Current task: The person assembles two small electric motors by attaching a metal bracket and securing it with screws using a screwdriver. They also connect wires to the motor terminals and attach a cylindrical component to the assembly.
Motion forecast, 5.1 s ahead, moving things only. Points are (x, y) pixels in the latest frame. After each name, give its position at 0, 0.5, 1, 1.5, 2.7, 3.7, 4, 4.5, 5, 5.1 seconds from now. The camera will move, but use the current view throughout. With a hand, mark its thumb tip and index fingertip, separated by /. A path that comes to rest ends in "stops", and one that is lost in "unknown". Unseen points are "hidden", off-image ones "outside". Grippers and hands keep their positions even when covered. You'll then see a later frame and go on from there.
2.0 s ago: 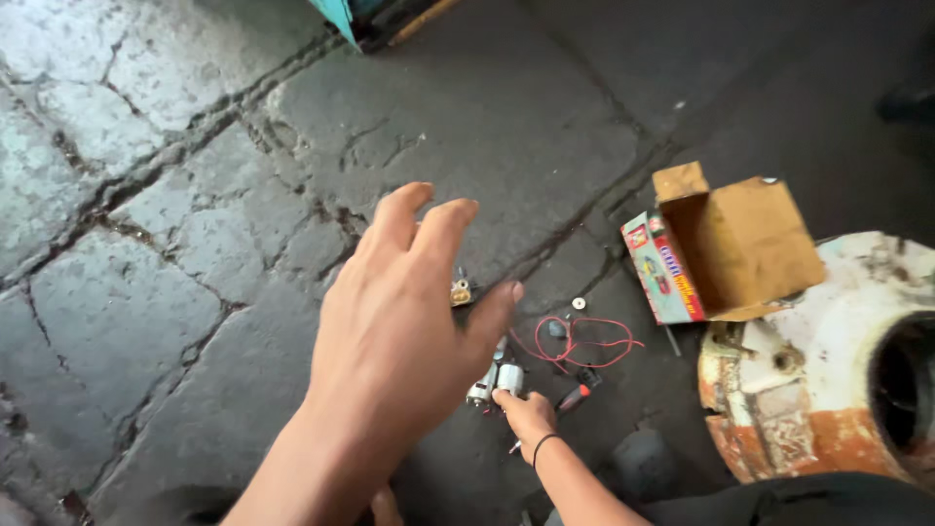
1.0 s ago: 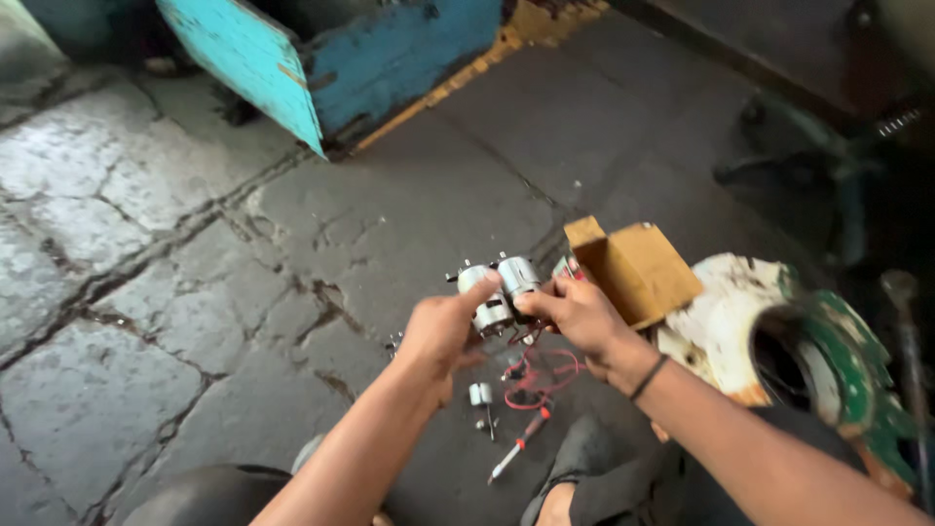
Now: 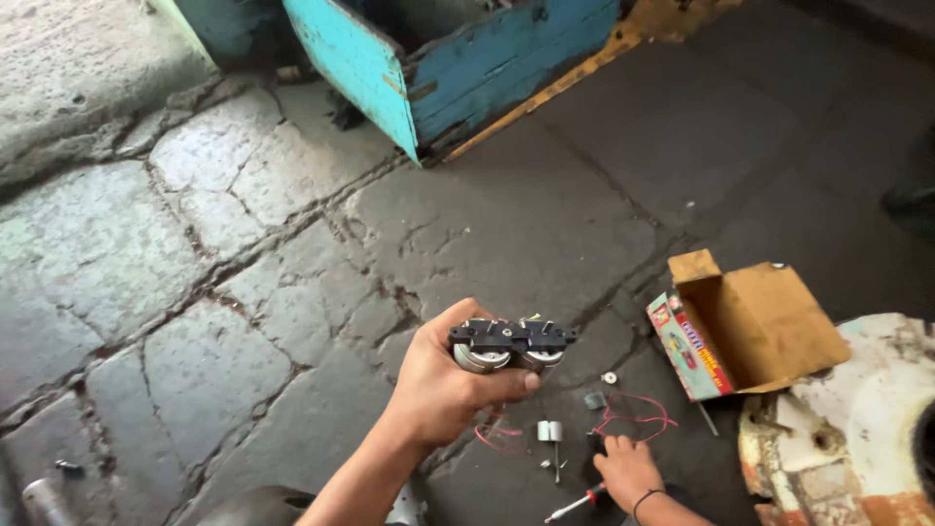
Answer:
pair of silver motors with black bracket: (508, 345) (540, 365) (538, 355) (564, 406) (576, 432) (555, 406) (543, 382) (510, 358) (447, 334) (433, 333)
red and black screwdriver: (590, 497) (690, 393) (740, 418) (755, 370) (697, 377) (717, 367) (679, 374) (598, 468) (599, 450) (617, 445)
long silver screw: (533, 316) (561, 330) (570, 316) (598, 366) (621, 405) (656, 392) (631, 386) hidden hidden hidden
left hand: (533, 378)/(503, 347) (547, 396)/(540, 340) (559, 390)/(534, 346) (578, 439)/(567, 393) (586, 473)/(578, 410) (572, 445)/(559, 390) (571, 427)/(549, 373) (542, 407)/(525, 341) (469, 375)/(462, 330) (449, 365)/(445, 322)
right hand: (601, 478)/(600, 464) (739, 402)/(745, 366) (805, 473)/(722, 437) (709, 404)/(689, 401) (645, 397)/(637, 411) (672, 379)/(669, 395) (643, 388)/(642, 398) (572, 468)/(572, 469) (583, 460)/(587, 457) (604, 452)/(606, 452)

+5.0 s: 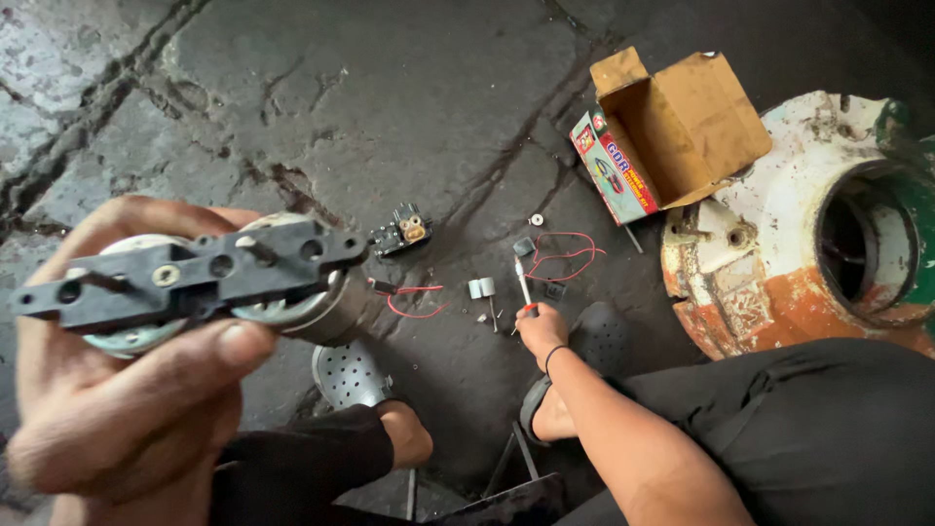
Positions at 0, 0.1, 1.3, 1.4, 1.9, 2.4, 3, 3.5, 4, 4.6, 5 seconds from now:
pair of silver motors with black bracket: (205, 285) (198, 284) (555, 268) (602, 264) (610, 213) (594, 200) (556, 220) (546, 228) (545, 244) (533, 245) (518, 230)
red and black screwdriver: (529, 307) (545, 297) hidden hidden hidden hidden hidden hidden hidden (597, 327) (597, 327)
left hand: (264, 337)/(239, 269) (236, 327)/(227, 256) (607, 326)/(557, 251) (662, 315)/(605, 241) (633, 175)/(592, 193) (609, 167)/(575, 185) (556, 197)/(535, 191) (533, 210)/(530, 200) (508, 221)/(526, 224) (464, 184)/(496, 197) (423, 165)/(463, 183)
right hand: (516, 319)/(519, 315) (534, 306)/(537, 305) (574, 357)/(524, 214) (602, 341)/(562, 206) (578, 261)/(591, 166) (561, 251)/(593, 165) (551, 260)/(541, 170) (567, 275)/(544, 173) (576, 296)/(554, 206) (564, 296)/(542, 225) (537, 296)/(551, 231)

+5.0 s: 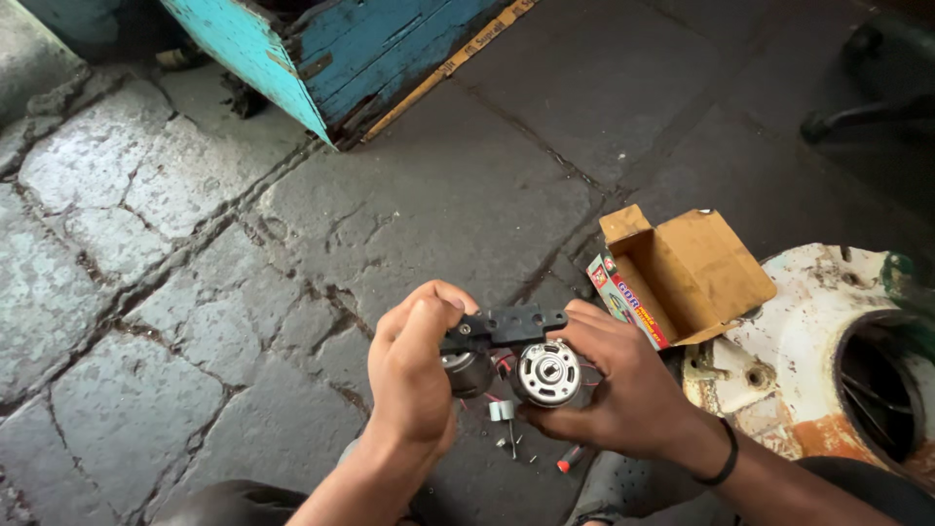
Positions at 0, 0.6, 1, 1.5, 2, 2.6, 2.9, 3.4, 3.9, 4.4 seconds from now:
pair of silver motors with black bracket: (511, 358) (516, 351) (525, 349) (530, 352) (533, 350) (537, 360) (538, 356) (542, 374) stops
left hand: (441, 304)/(470, 319) (485, 308)/(498, 336) (498, 303)/(505, 333) (505, 309)/(502, 338) (505, 312)/(500, 336) (521, 322)/(515, 345) (514, 329)/(521, 341) (520, 362)/(520, 356) (510, 357)/(511, 356) (562, 377)/(521, 354)
right hand: (527, 415)/(539, 361) (518, 406)/(554, 354) (524, 400)/(549, 343) (531, 398)/(558, 340) (541, 391)/(570, 330) (537, 398)/(565, 336) (529, 409)/(553, 328) (527, 421)/(556, 320) (527, 429)/(545, 321) (534, 399)/(548, 319)

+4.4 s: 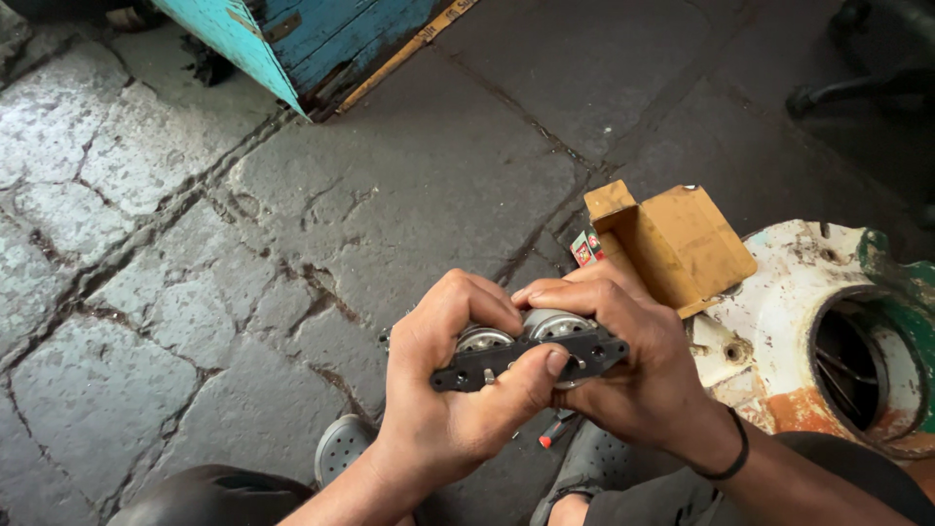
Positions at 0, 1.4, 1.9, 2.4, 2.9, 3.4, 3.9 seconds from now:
pair of silver motors with black bracket: (526, 355) (530, 341) (527, 350) (523, 343) (521, 333) (494, 327) (472, 327)
left hand: (554, 359)/(511, 335) (560, 383)/(547, 291) (553, 385)/(549, 306) (554, 383)/(545, 299) (552, 396)/(509, 250) (522, 349)/(518, 278) (457, 296)/(479, 282)
right hand: (524, 381)/(539, 298) (554, 358)/(545, 286) (536, 372)/(538, 294) (542, 370)/(536, 295) (535, 376)/(533, 292) (533, 357)/(534, 278) (535, 317)/(530, 282)

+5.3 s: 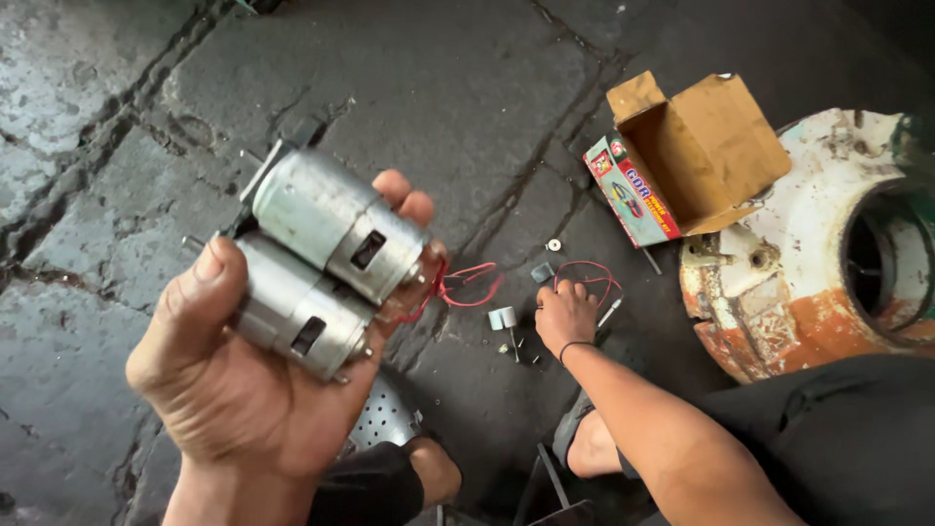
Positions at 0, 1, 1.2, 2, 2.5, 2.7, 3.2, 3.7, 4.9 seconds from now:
pair of silver motors with black bracket: (318, 263) (376, 280) (453, 285) (547, 302) (602, 345) (600, 357) (599, 366) (598, 367) (603, 380)
small silver screw: hidden hidden hidden (682, 261) (673, 278) (660, 281) (653, 290) (664, 311) (641, 293)
left hand: (222, 238)/(320, 168) (378, 284)/(392, 198) (505, 334)/(475, 193) (573, 348)/(561, 235) (609, 383)/(617, 253) (606, 393)/(612, 267) (600, 402)/(608, 274) (595, 408)/(611, 279) (595, 412)/(620, 297)
right hand: (542, 311)/(542, 305) (591, 189)/(589, 190) (688, 118)/(676, 106) (713, 273)/(688, 244) (691, 290)/(669, 267) (685, 302)/(670, 277) (670, 306)/(656, 285) (687, 329)/(672, 305) (666, 295)/(630, 283)

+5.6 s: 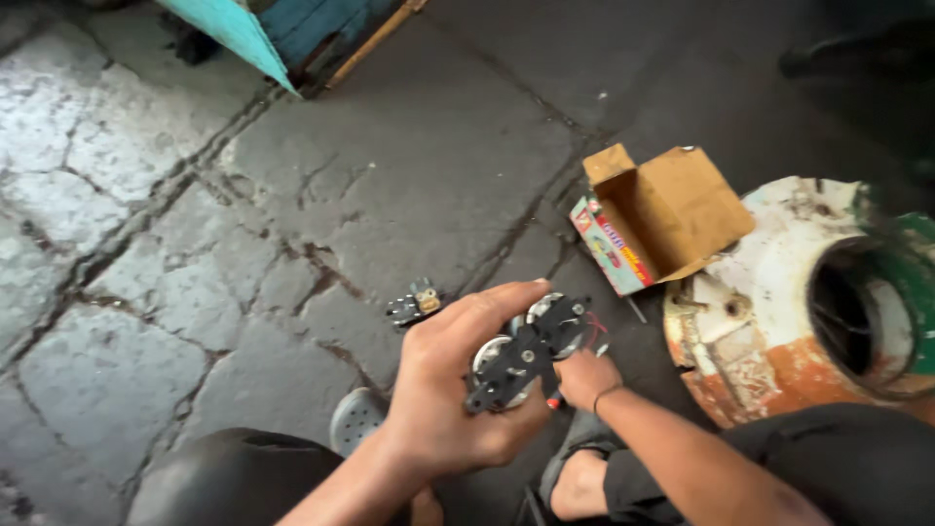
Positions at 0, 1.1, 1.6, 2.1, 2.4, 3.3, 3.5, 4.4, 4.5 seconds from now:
pair of silver motors with black bracket: (527, 352) (460, 312) (465, 315) (479, 320) (482, 321) (490, 322) (485, 316) (477, 314) (476, 312)
red and black screwdriver: (562, 393) (566, 298) (702, 176) (664, 200) (655, 204) (637, 217) (635, 206) (623, 210) (626, 216)
small silver screw: (577, 310) (509, 269) (511, 278) (524, 286) (529, 288) (543, 295) (539, 296) stops
left hand: (524, 383)/(531, 284) (467, 347)/(470, 254) (474, 346)/(480, 266) (481, 351)/(491, 268) (482, 352)/(493, 269) (491, 354)/(500, 272) (485, 351)/(498, 271) stops
right hand: (555, 381)/(546, 371) (585, 264)/(585, 246) (872, 110)/(810, 70) (816, 128)/(761, 94) (800, 132)/(747, 92) (732, 155)/(735, 48) (764, 135)/(739, 18) (683, 164)/(716, 60) (660, 172)/(705, 79)

